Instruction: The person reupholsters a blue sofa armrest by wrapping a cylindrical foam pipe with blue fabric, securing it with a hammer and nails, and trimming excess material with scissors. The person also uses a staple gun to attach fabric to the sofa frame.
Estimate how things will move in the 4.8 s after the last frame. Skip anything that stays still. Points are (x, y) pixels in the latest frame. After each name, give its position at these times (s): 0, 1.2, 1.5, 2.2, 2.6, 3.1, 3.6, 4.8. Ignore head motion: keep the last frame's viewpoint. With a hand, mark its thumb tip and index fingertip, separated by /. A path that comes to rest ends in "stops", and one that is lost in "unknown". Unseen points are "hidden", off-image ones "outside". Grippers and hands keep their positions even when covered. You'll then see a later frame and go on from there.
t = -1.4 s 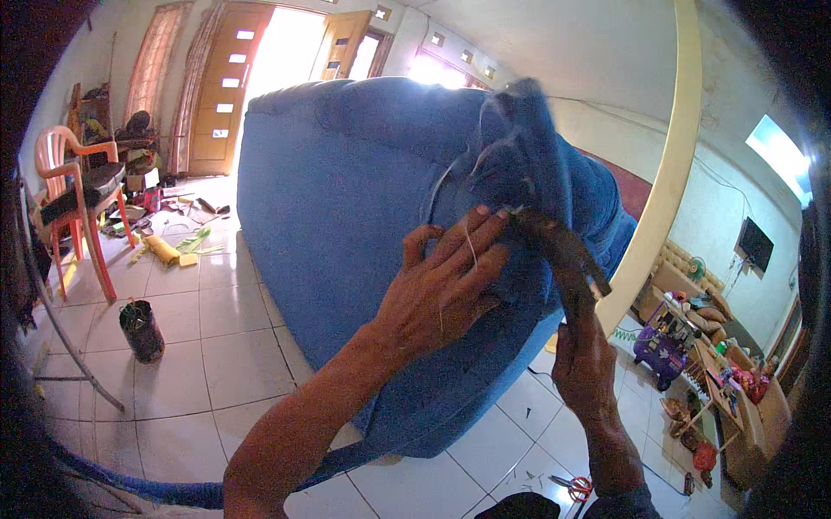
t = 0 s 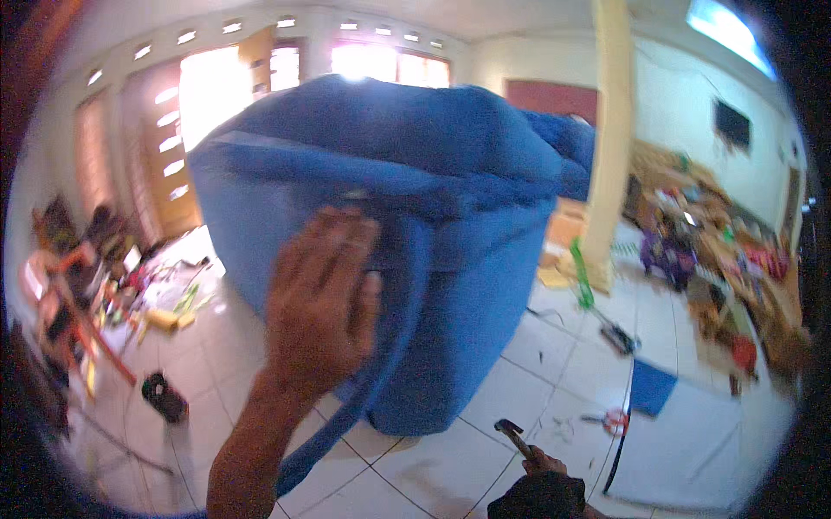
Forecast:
claw hammer with wooden handle: (517, 440) (495, 479) stops
orange-handled scissors: (608, 420) (596, 424) (605, 418) (281, 306) (255, 283) (246, 281) (224, 290) (554, 447)
long green foam pipe partly sleeved in blue fabric: (357, 396) (152, 349) (91, 403) (123, 422) (121, 435) (166, 319) (164, 321) (297, 317)
left hand: (358, 276)/(361, 231) (171, 348)/(161, 331) (206, 182)/(203, 172) (229, 236)/(227, 248) (226, 230)/(223, 250) (216, 225)/(209, 247) (202, 240)/(203, 258) (327, 326)/(299, 279)
right hand: (524, 465)/(530, 449) (597, 419)/(603, 411) (596, 411)/(603, 401) (245, 297)/(281, 302) (224, 275)/(264, 289) (219, 278)/(260, 277) (207, 287)/(245, 282) (455, 295)/(453, 280)

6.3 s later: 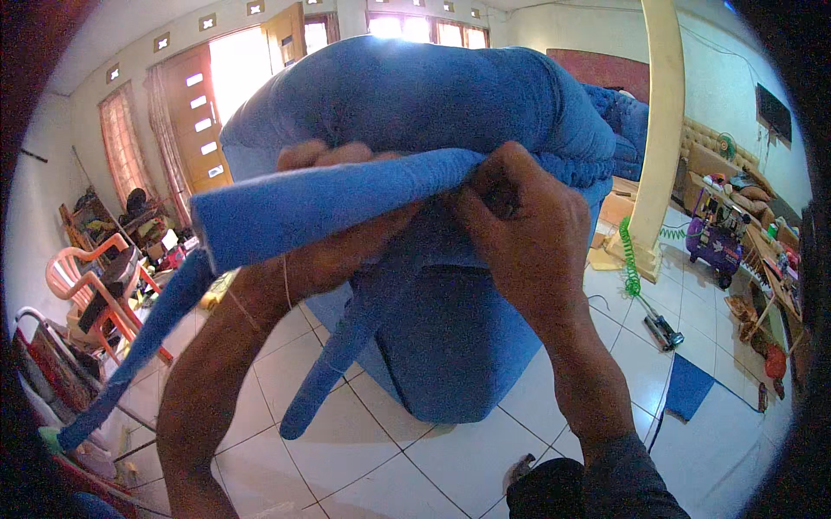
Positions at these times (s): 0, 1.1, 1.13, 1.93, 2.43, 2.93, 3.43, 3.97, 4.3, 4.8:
long green foam pipe partly sleeved in blue fabric: (162, 318) (173, 315) (174, 307) (174, 265) (193, 268) (216, 254) (239, 241) (198, 280) (198, 279) (203, 288)
short blue fabric tube with hollow end: (331, 201) (356, 224) stops
short blue fabric-covered foam pipe piece: (340, 348) (468, 316) (467, 314) (468, 342) (469, 350) stops
left hand: (391, 219)/(422, 191) (389, 225)/(415, 195) (388, 222)/(414, 190) (392, 215)/(435, 175) (315, 185)/(338, 148) (302, 233)/(313, 192) (409, 239)/(419, 191) (432, 236)/(450, 195) (434, 237)/(453, 198) (438, 230)/(456, 197)
right hand: (463, 191)/(489, 190) (494, 309)/(462, 287) (491, 305)/(459, 283) (494, 313)/(457, 294) (611, 381)/(612, 379) (581, 429)/(585, 427) (575, 422)/(580, 418) (568, 418)/(573, 416) (576, 420)/(579, 416) (577, 431)/(584, 420)

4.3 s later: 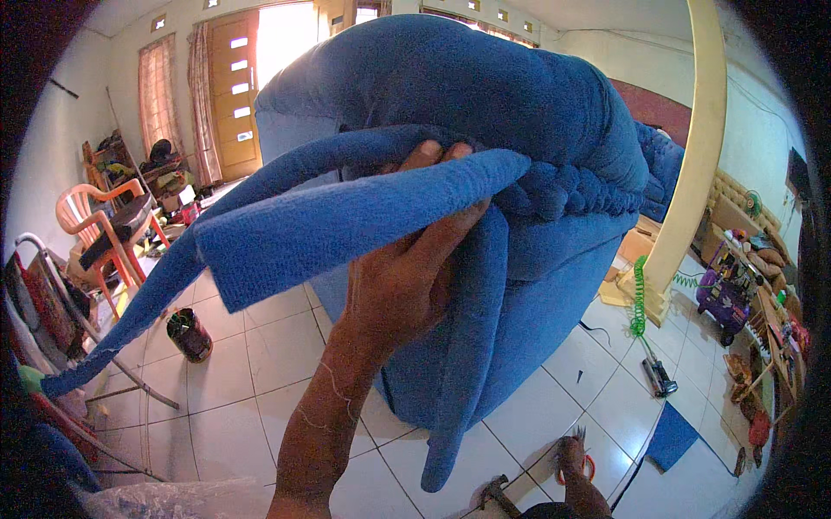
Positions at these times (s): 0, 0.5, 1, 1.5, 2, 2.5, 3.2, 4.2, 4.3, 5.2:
claw hammer with wooden handle: (500, 496) (500, 496) (500, 496) (500, 496) (500, 496) (500, 496) (500, 496) (505, 224) (520, 297) (463, 231)
long green foam pipe partly sleeved in blue fabric: (201, 231) (205, 241) (211, 244) (222, 238) (229, 236) (233, 237) (231, 234) (236, 254) stops
short blue fabric tube with hollow end: (357, 221) (357, 221) (357, 221) (472, 3) (503, 11) (489, 10) (366, 132) stops
left hand: (457, 234)/(485, 196) (463, 227)/(489, 196) (469, 245)/(503, 181) (479, 236)/(499, 193) (487, 235)/(504, 201) (490, 240)/(506, 192) (489, 241)/(508, 185) (513, 258)/(519, 182) (512, 255)/(517, 181) (508, 252)/(515, 185)
right hand: (556, 449)/(559, 446) (554, 461)/(564, 451) (586, 390)/(588, 379) (489, 164)/(467, 143) (523, 169)/(503, 148) (536, 185)/(505, 165) (536, 452)/(542, 446) (615, 273)/(611, 231) (618, 272)/(612, 230) (595, 263)/(582, 215)

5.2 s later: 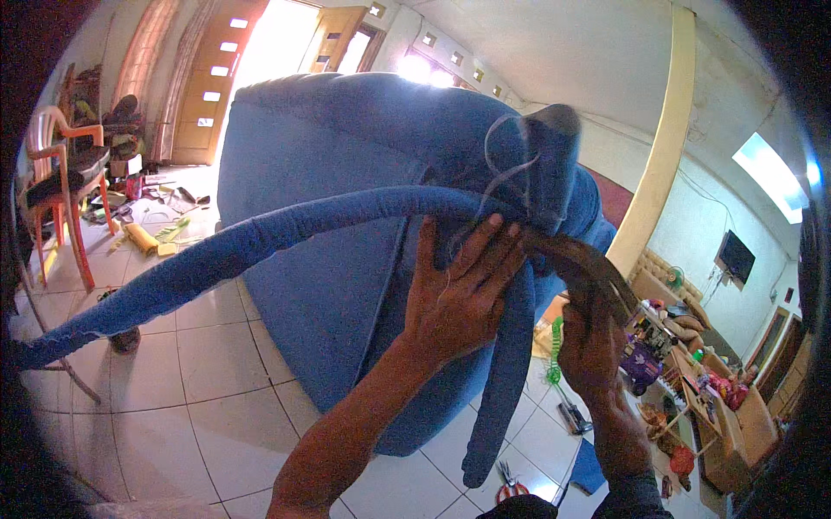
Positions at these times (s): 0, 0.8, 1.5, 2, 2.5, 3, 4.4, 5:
claw hammer with wooden handle: (584, 275) (601, 286) (576, 269) (606, 352) (552, 289) (595, 357) hidden outside
long green foam pipe partly sleeved in blue fabric: (240, 244) (247, 245) (245, 246) (242, 251) (243, 245) (228, 249) (278, 94) (343, 36)
left hand: (499, 295)/(519, 246) (492, 296)/(513, 249) (489, 295)/(518, 244) (463, 267)/(482, 227) (452, 260)/(478, 233) (452, 259)/(481, 219) (402, 263)/(391, 253) (426, 185)/(475, 182)
right hand: (567, 308)/(566, 275) (563, 309)/(565, 281) (553, 301)/(557, 266) (549, 347)/(562, 313) (550, 320)/(545, 285) (543, 307)/(531, 265) (498, 381)/(503, 355) (418, 309)/(431, 268)

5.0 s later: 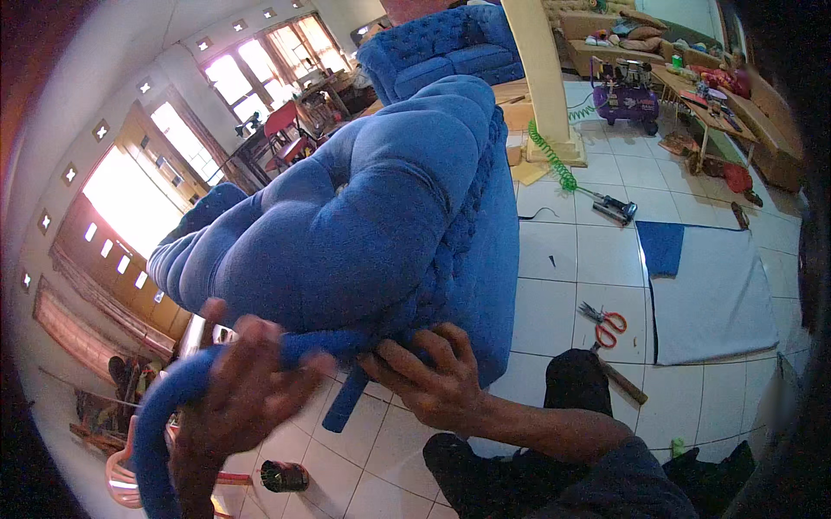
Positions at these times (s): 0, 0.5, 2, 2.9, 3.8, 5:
long green foam pipe partly sleeved in blue fabric: (169, 396) (139, 183) (264, 392) (229, 390) (225, 388) (323, 466)
short blue fabric-covered foam pipe piece: (464, 395) (464, 395) (426, 365) (308, 453) (256, 386) (334, 333)
left hand: (301, 380)/(315, 358) (165, 187)/(162, 172) (364, 357)/(367, 337) (339, 375)/(332, 350) (321, 347)/(324, 337) (308, 330)/(292, 329)
right hand: (389, 381)/(367, 360) (380, 391)/(360, 362) (415, 372)/(427, 346) (347, 376)/(360, 367) (343, 348)/(324, 309) (408, 351)/(380, 337)

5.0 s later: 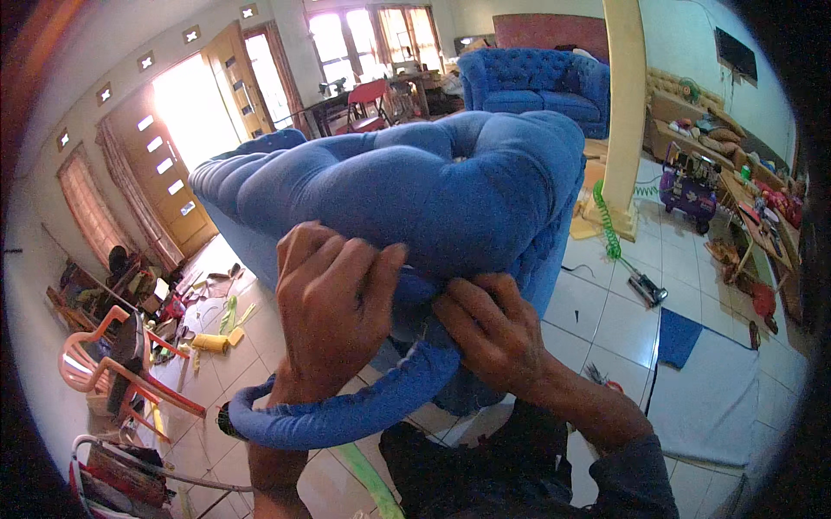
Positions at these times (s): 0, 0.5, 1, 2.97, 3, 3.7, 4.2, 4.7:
long green foam pipe partly sleeved in blue fabric: (325, 422) (413, 396) (471, 418) (387, 487) (388, 493) (357, 403) (352, 410) (431, 328)
short blue fabric-covered foam pipe piece: (409, 285) (327, 305) (300, 285) (316, 231) (310, 263) (394, 333) (372, 270) (335, 266)
left hand: (378, 275)/(358, 269) (328, 401)/(328, 381) (414, 294)/(411, 285) (413, 345)/(417, 325) (413, 345)/(418, 325) (456, 367)/(459, 358) (421, 322)/(419, 295) (424, 294)/(405, 284)
right hand: (457, 334)/(441, 309) (453, 330)/(440, 299) (476, 323)/(465, 294) (447, 328)/(421, 307) (454, 335)/(427, 316) (432, 305)/(439, 301) (439, 304)/(443, 297) (428, 349)/(445, 329)

